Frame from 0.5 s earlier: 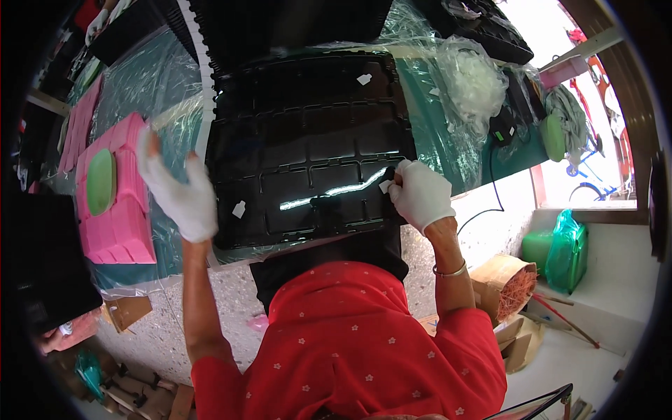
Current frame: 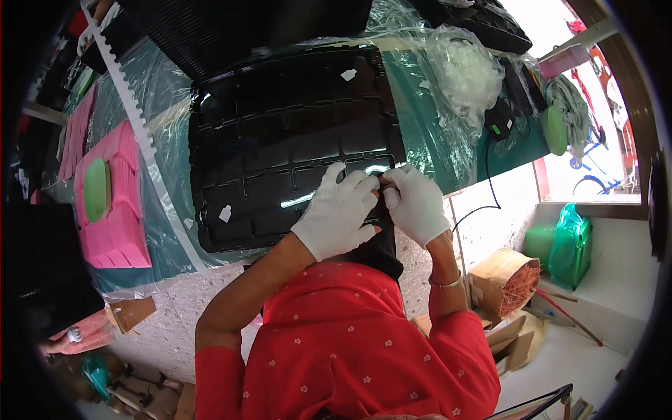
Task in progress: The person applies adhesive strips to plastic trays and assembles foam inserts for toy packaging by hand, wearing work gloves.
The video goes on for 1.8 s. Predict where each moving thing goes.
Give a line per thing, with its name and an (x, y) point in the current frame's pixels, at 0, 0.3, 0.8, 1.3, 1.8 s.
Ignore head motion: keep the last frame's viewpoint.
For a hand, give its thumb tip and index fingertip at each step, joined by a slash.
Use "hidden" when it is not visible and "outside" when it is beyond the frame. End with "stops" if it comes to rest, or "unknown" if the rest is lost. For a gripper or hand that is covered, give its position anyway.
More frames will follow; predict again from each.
small white adhesive backing tab: (378, 184) (379, 184) (380, 182) (460, 124) hidden
left hand: (375, 232)/(370, 199) (376, 239)/(374, 202) (357, 236)/(362, 214) (357, 237)/(360, 215) (348, 167)/(345, 141)
right hand: (389, 188)/(386, 181) (392, 188)/(386, 183) (383, 186)/(383, 183) (454, 128)/(453, 126) (418, 106)/(417, 100)

